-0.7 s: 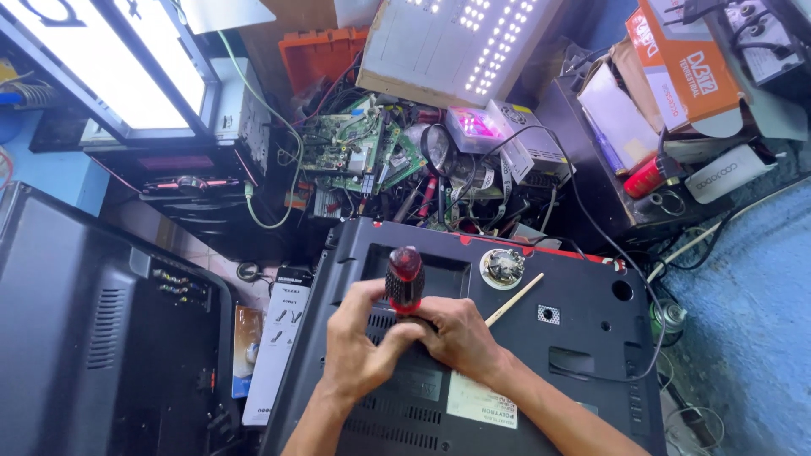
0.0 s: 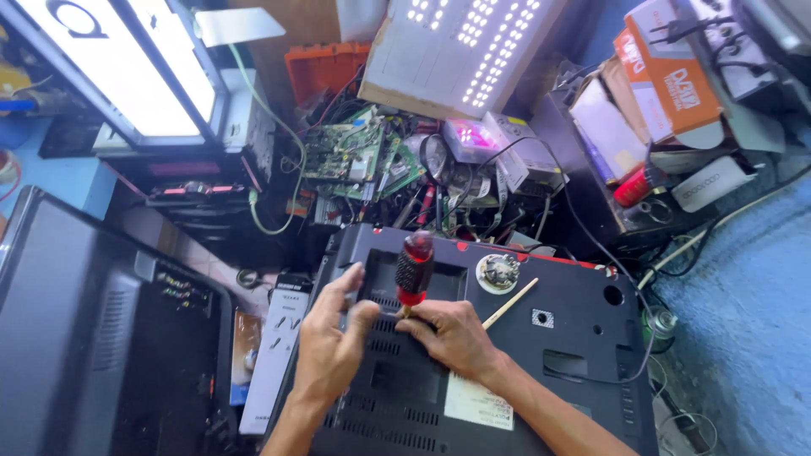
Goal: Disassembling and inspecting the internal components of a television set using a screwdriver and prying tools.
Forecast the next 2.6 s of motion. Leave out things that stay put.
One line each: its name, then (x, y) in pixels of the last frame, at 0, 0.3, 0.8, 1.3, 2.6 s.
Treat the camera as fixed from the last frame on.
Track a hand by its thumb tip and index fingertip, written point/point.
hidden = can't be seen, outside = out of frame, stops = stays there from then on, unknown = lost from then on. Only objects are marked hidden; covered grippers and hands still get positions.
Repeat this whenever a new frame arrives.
red and black screwdriver: (413, 270) (401, 291) (396, 305) (399, 291) (401, 292)
left hand: (371, 302)/(359, 265) (417, 307)/(404, 279) (419, 319)/(404, 291) (418, 314)/(408, 311) (406, 318)/(406, 303)
right hand: (397, 326)/(402, 321) (409, 327)/(406, 325) (403, 323)/(414, 331) (407, 323)/(420, 330) (408, 323)/(407, 323)

